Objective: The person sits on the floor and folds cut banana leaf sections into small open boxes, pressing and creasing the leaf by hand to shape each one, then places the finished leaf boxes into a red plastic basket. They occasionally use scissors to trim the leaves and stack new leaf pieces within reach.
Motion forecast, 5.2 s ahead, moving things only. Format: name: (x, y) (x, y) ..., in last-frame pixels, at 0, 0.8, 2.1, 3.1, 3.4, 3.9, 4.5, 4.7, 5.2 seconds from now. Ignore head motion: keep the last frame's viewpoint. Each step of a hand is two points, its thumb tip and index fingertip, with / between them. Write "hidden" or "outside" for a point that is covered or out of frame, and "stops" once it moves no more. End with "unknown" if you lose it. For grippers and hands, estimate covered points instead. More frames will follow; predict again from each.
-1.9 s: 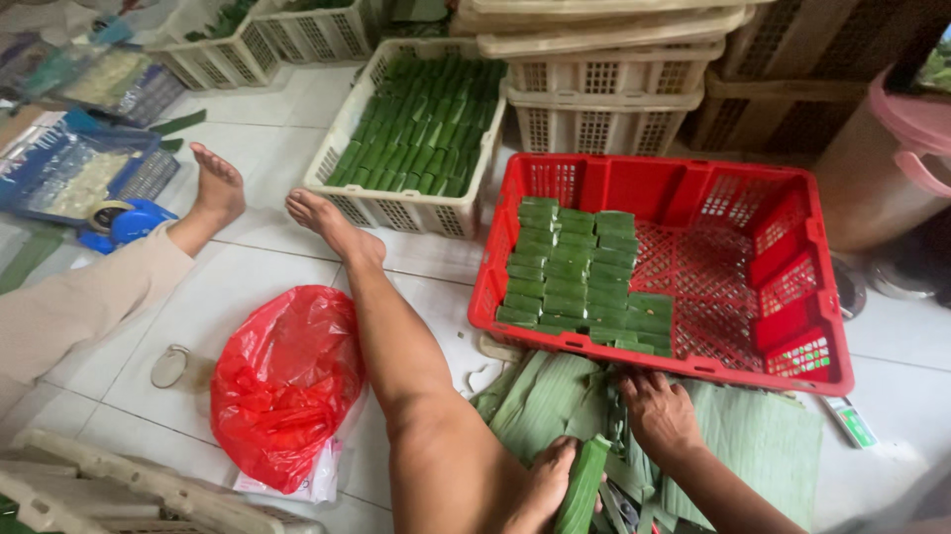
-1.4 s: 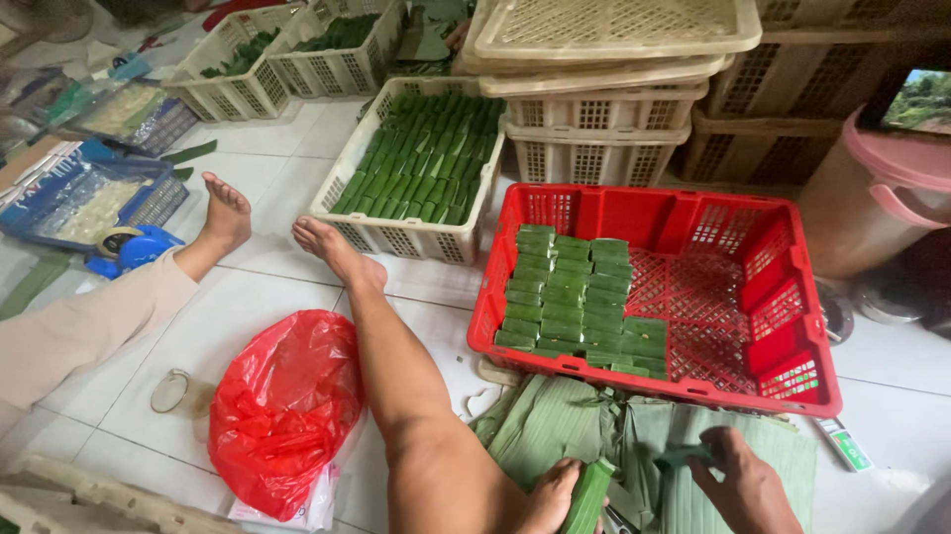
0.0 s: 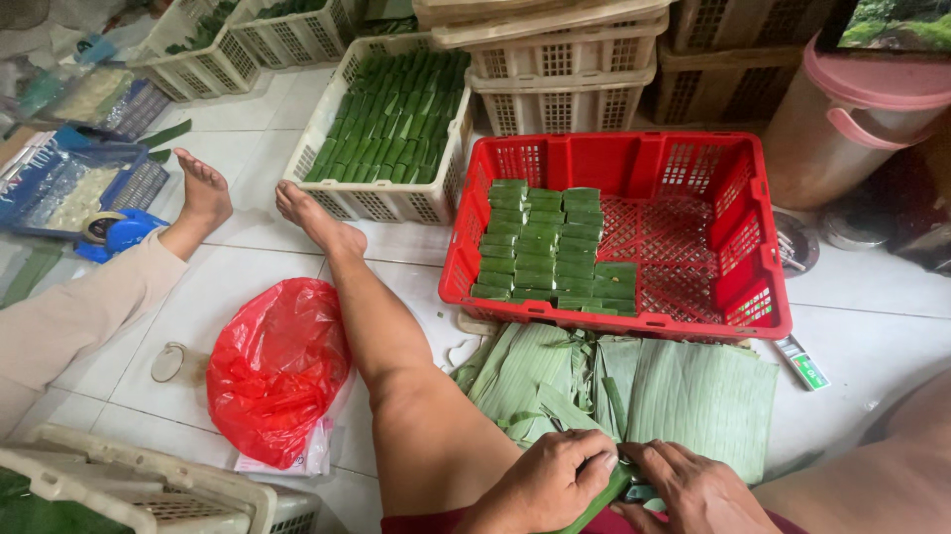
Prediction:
folded banana leaf parcel: (600, 500) (604, 487) (630, 509) (635, 531) (637, 533) outside (601, 526) outside outside
teal stapler: (642, 491) (653, 484) hidden hidden hidden (694, 513) (660, 521) outside outside
left hand: (610, 457)/(607, 455) (600, 474)/(606, 464) (607, 474)/(619, 461) (614, 494)/(622, 495) (624, 500)/(619, 495) (630, 491)/(628, 496) (609, 472)/(616, 485) (611, 488)/(609, 493) (615, 498)/(613, 498)
right hand: (625, 507)/(625, 445) (565, 408)/(557, 375) (653, 476)/(646, 471) (662, 529)/(652, 512) (659, 523)/(656, 504) (659, 497)/(658, 491) (642, 527)/(639, 475) outside/(631, 484) outside/(636, 491)

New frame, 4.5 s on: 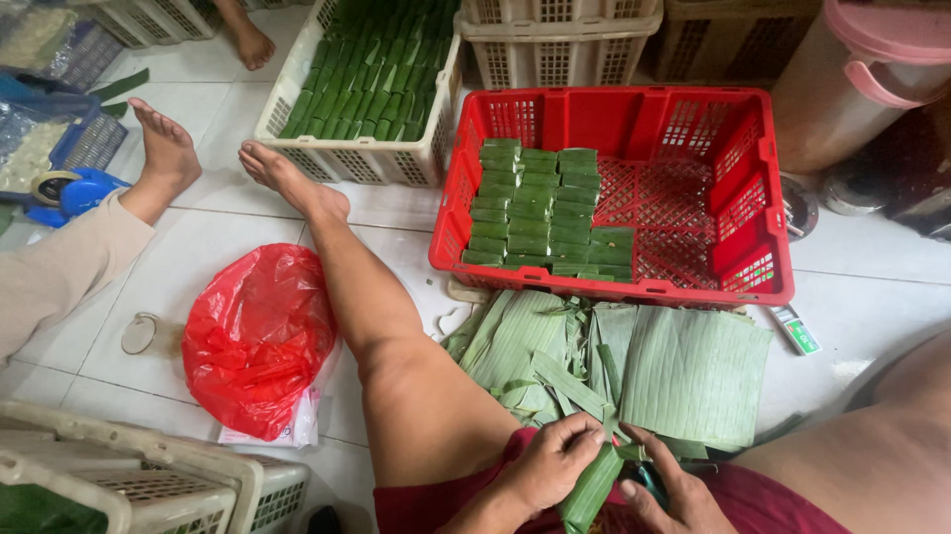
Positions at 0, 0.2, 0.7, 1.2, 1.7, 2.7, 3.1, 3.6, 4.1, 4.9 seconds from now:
folded banana leaf parcel: (591, 487) (590, 499) (592, 507) (588, 515) (551, 432) (533, 435) (536, 449) (411, 394) outside hidden
teal stapler: (648, 481) (637, 494) (637, 495) (630, 499) (664, 369) (653, 328) stops
red-handled scissors: hidden hidden (614, 447) (614, 447) (614, 447) (596, 448) (593, 448) (578, 417) (582, 420) (583, 426)
left hand: (600, 436)/(607, 448) (602, 452)/(600, 456) (607, 462)/(605, 461) (606, 467)/(603, 472) (539, 396)/(559, 399) (538, 395)/(545, 395) (545, 408)/(553, 412) (424, 398)/(412, 371) (414, 353)/(393, 335) (531, 337)/(518, 326)
right hand: (630, 486)/(628, 437) (621, 510)/(620, 446) (614, 513)/(625, 452) (613, 508)/(616, 461) (661, 394)/(687, 349) (612, 472)/(617, 427) (603, 477)/(600, 437) (614, 449)/(623, 432) (622, 447)/(614, 421) (621, 422)/(617, 399)

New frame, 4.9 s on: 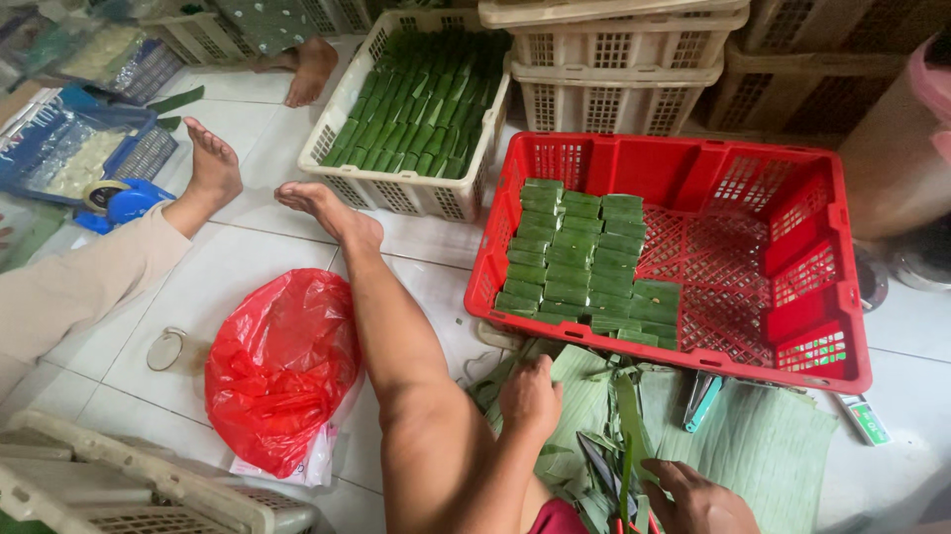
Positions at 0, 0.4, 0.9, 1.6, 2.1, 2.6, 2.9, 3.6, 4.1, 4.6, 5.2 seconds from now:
narrow banana leaf piece: (574, 393) (572, 388) (609, 411) (611, 376) (583, 365) (582, 358) (588, 378) (602, 421) (612, 402) (625, 419) (690, 475)
small leaf-wrapped roll: hidden hidden hidden (659, 294) (659, 294) (665, 305) (668, 301) (620, 422) hidden hidden hidden
left hand: (557, 384)/(545, 371) (568, 392)/(551, 373) (598, 400)/(596, 393) (621, 404)/(625, 402) (597, 397)/(603, 384) (597, 399)/(605, 387) (599, 393)/(608, 393) (618, 399)/(632, 398) (630, 418)/(644, 413) (629, 415)/(649, 417) (672, 463)/(656, 444)
right hand: (651, 488)/(648, 462) (637, 489)/(634, 463) (644, 437)/(648, 417) (637, 432)/(641, 396) (675, 305)/(671, 292) (672, 325)/(680, 300) (682, 330)/(687, 304) (676, 477)/(647, 415) (655, 441)/(673, 404) (661, 445)/(670, 418) (705, 488)/(711, 471)

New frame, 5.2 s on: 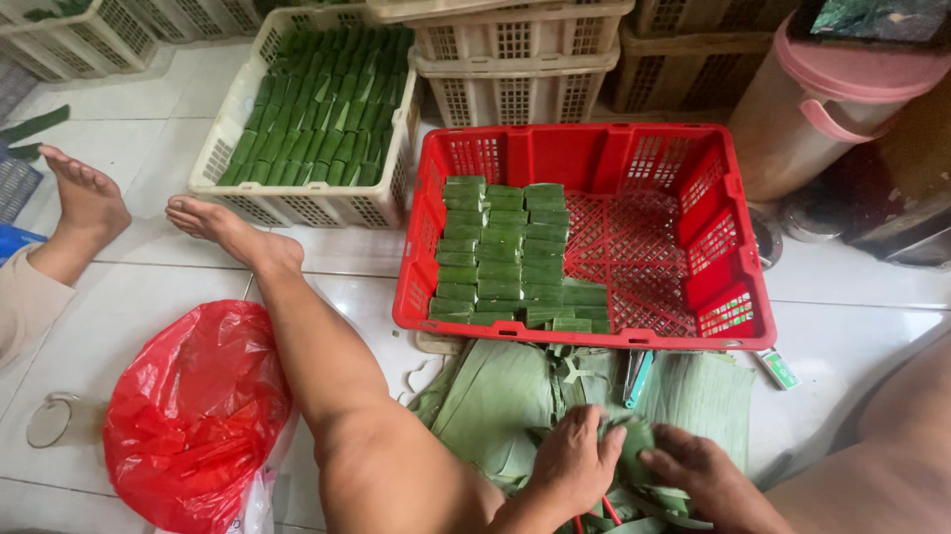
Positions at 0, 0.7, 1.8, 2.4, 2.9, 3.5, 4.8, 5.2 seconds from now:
teal stapler: (637, 377) (581, 368) hidden hidden (592, 365) stops
narrow banana leaf piece: (635, 448) (655, 387) (658, 394) (636, 408) hidden hidden hidden hidden
wide banana leaf wrapper sheet: (698, 403) (698, 403) (698, 403) (675, 428) (644, 458) (590, 443) (603, 523) (609, 523)
left hand: (620, 436)/(604, 420) (577, 406)/(574, 392) (604, 386)/(597, 375) (606, 388)/(610, 392) (630, 448)/(615, 407) (603, 452)/(565, 393) (621, 514)/(602, 441) (602, 463)/(597, 439)
right hand: (654, 453)/(657, 434) (670, 393)/(661, 392) (670, 396)/(672, 384) (651, 409)/(651, 395) (636, 447)/(621, 430) (592, 480)/(600, 422) (638, 465)/(631, 457) (612, 457)/(600, 448)

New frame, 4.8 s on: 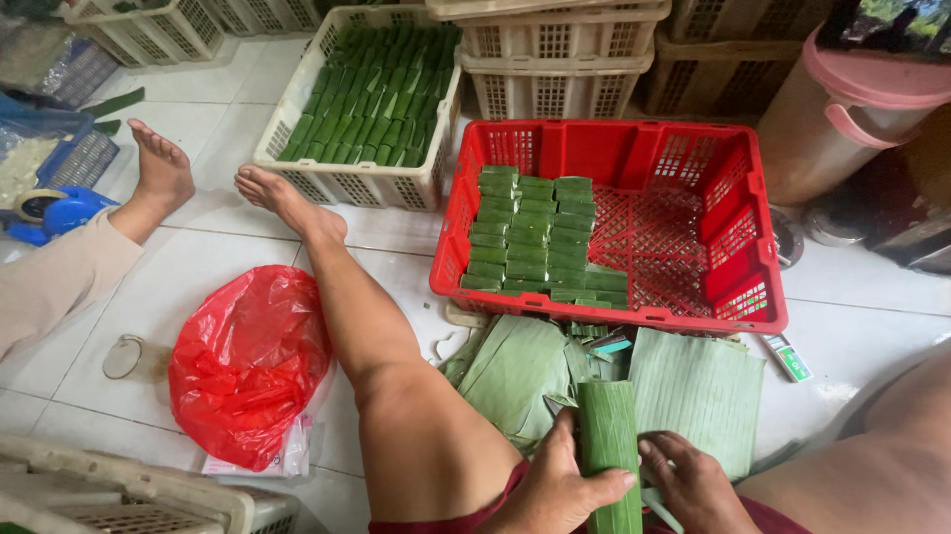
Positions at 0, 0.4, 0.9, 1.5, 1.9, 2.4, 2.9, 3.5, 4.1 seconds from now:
teal stapler: (609, 343) (609, 343) (609, 343) (609, 343) (609, 343) (609, 343) (616, 378) (623, 415) (637, 455)
wide banana leaf wrapper sheet: (609, 452) (616, 471) (616, 496) (624, 493) (626, 507) (591, 485) (565, 465) (544, 456) (556, 488)
left hand: (627, 481)/(614, 417) (612, 439)/(609, 418) (603, 451)/(605, 447) (598, 451)/(608, 447) (621, 465)/(609, 463) (573, 420)/(595, 432) (552, 408)/(572, 419) (550, 411)/(567, 422) (566, 429)/(576, 443)
right hand: (647, 451)/(641, 444) (621, 437)/(611, 429) (638, 457)/(633, 447) (641, 470)/(635, 458) (637, 467)/(636, 449) (625, 429)/(620, 429) (328, 205)/(272, 194) (327, 208)/(243, 197) (534, 426)/(548, 344)

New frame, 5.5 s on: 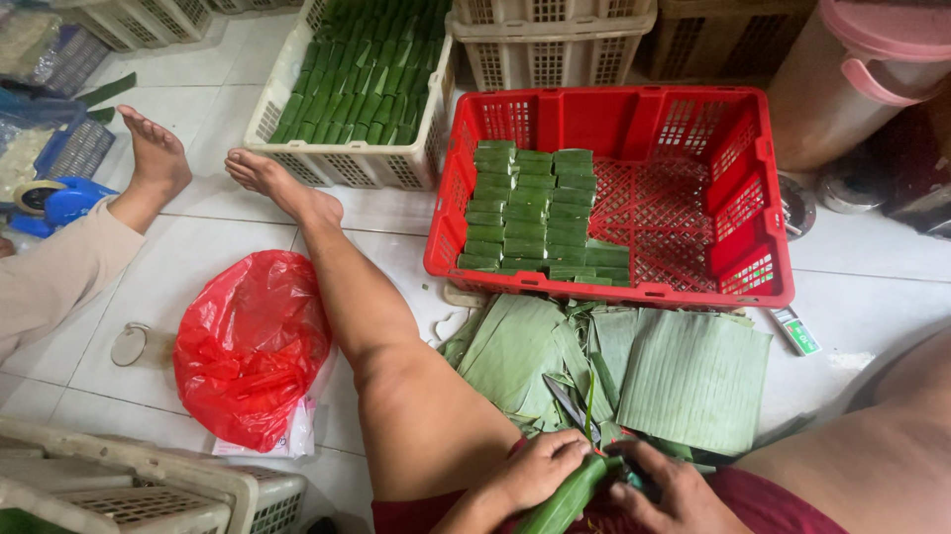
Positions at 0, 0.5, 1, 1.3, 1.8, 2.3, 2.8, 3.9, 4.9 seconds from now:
teal stapler: (632, 475) (689, 442) (700, 460) (687, 457) hidden hidden hidden (638, 503) (657, 431)
wide banana leaf wrapper sheet: (566, 497) (602, 410) (638, 474) (635, 486) (636, 514) (636, 514) (638, 500) (588, 516) (562, 459)
left hand: (587, 449)/(593, 460) (548, 380)/(598, 380) (636, 465)/(640, 433) (625, 447)/(635, 437) (627, 478)/(641, 464) (634, 494)/(622, 464) (625, 456)/(637, 458) (600, 471)/(601, 474) (562, 417)/(570, 420)
right hand: (622, 488)/(612, 442) (659, 446)/(657, 408) (671, 466)/(670, 443) (663, 459)/(664, 451) (650, 495)/(653, 469) (652, 495)/(649, 484) (665, 460)/(661, 454) (615, 527)/(615, 460) (636, 434)/(651, 397)

